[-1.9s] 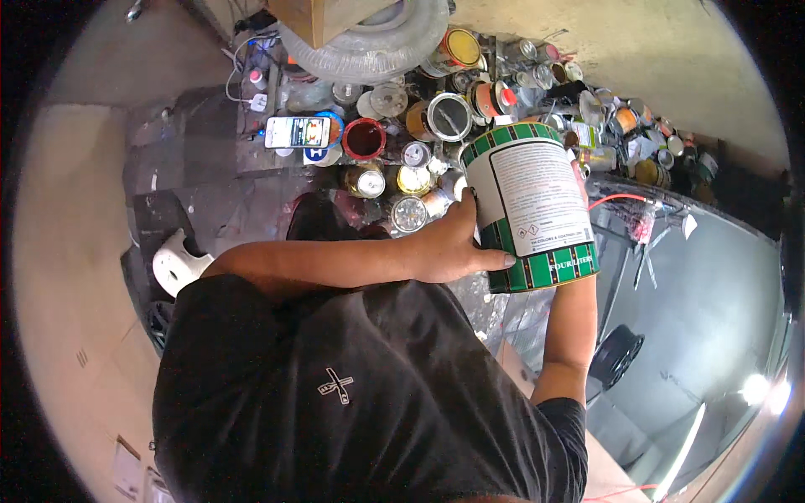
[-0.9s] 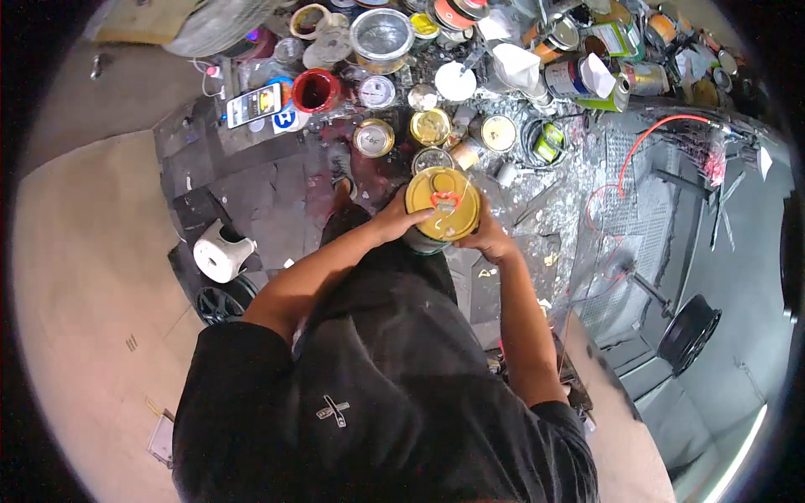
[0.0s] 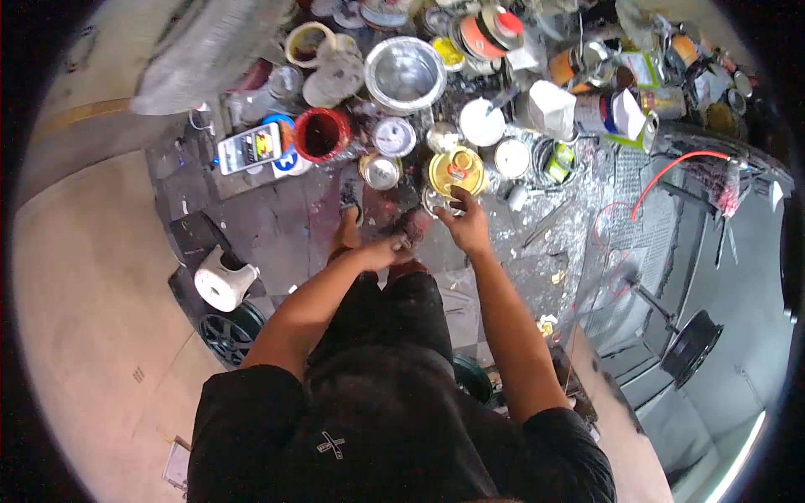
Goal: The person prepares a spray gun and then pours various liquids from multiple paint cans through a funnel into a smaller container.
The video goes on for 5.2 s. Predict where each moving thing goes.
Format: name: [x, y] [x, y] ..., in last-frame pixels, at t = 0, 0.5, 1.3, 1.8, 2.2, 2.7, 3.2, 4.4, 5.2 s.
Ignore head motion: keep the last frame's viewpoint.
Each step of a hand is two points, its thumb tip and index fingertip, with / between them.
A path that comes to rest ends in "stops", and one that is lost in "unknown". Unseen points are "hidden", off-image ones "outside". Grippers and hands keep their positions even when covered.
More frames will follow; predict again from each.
open orange can of gray paint: [405, 75] [413, 67] [582, 298] [593, 380] [624, 375] [688, 343] [736, 286] [766, 253] [787, 233]
left hand: [410, 258]/[408, 237] [324, 276]/[326, 256] [345, 278]/[342, 284] [466, 294]/[473, 292] [546, 288]/[543, 282] [625, 231]/[622, 219] [621, 242]/[618, 237] [747, 208]/[748, 204] [770, 201]/[771, 197]
right hand: [437, 211]/[454, 190] [380, 90]/[456, 66] [553, 294]/[592, 298] [581, 372]/[595, 378] [613, 368]/[620, 379] [679, 337]/[687, 343] [727, 287]/[735, 284] [758, 255]/[765, 249] unknown

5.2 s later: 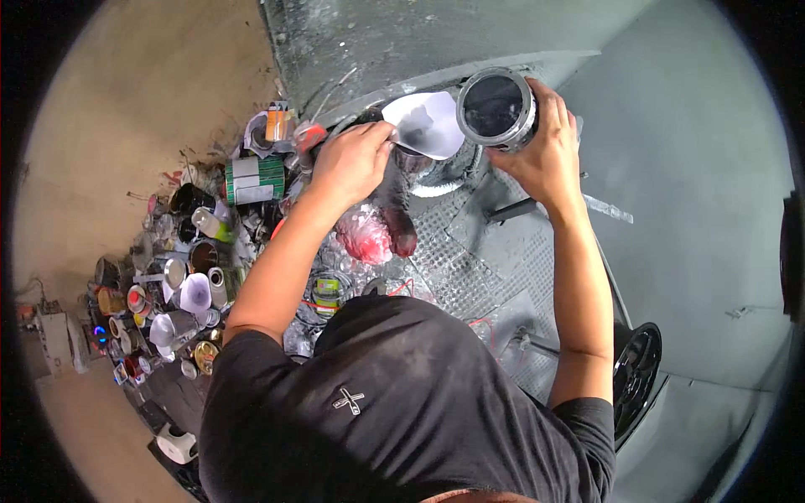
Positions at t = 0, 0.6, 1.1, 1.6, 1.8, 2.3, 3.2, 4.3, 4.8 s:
open orange can of gray paint: [498, 111] [467, 105] [479, 92] [495, 242] [448, 315] [342, 379] [126, 336] stops
spray gun with metal cup: [410, 161] [410, 161] [410, 161] [410, 161] [410, 161] [410, 161] [410, 161] [419, 126] [432, 121]
white paper strainer funnel: [424, 124] [415, 129] [414, 124] [414, 124] [414, 124] [414, 124] [414, 124] [414, 124] [443, 115]
orange air hose: [277, 229] [277, 229] [277, 229] [277, 229] [277, 229] [277, 229] [277, 229] [277, 229] [304, 282]
left hand: [387, 145]/[389, 133] [390, 152]/[388, 140] [378, 170]/[373, 148] [431, 300]/[432, 277] [442, 351]/[456, 303] [351, 394]/[332, 347] [137, 337]/[114, 325] [285, 429]/[286, 417] [269, 432]/[258, 415]
right hand: [501, 149]/[528, 81] [479, 140]/[489, 70] [483, 127]/[511, 64] [491, 262]/[511, 210] [449, 329]/[464, 275] [370, 379]/[353, 326] [356, 414]/[372, 411] [365, 134]/[390, 141] [393, 144]/[397, 127]

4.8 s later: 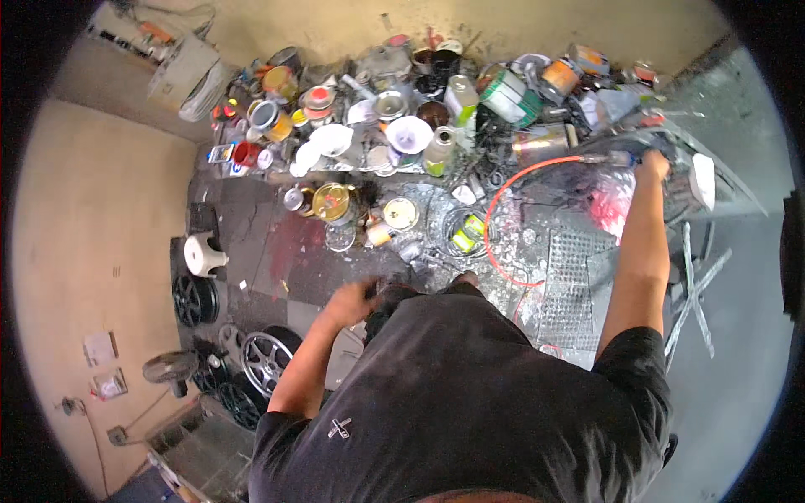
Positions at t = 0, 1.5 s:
spray gun with metal cup: [670, 174] [448, 234]
white paper strainer funnel: [702, 181] [435, 190]
orange air hose: [492, 205] [552, 326]
left hand: [380, 302]/[378, 279] [420, 195]/[425, 186]
right hand: [640, 166]/[649, 157] [435, 262]/[440, 227]

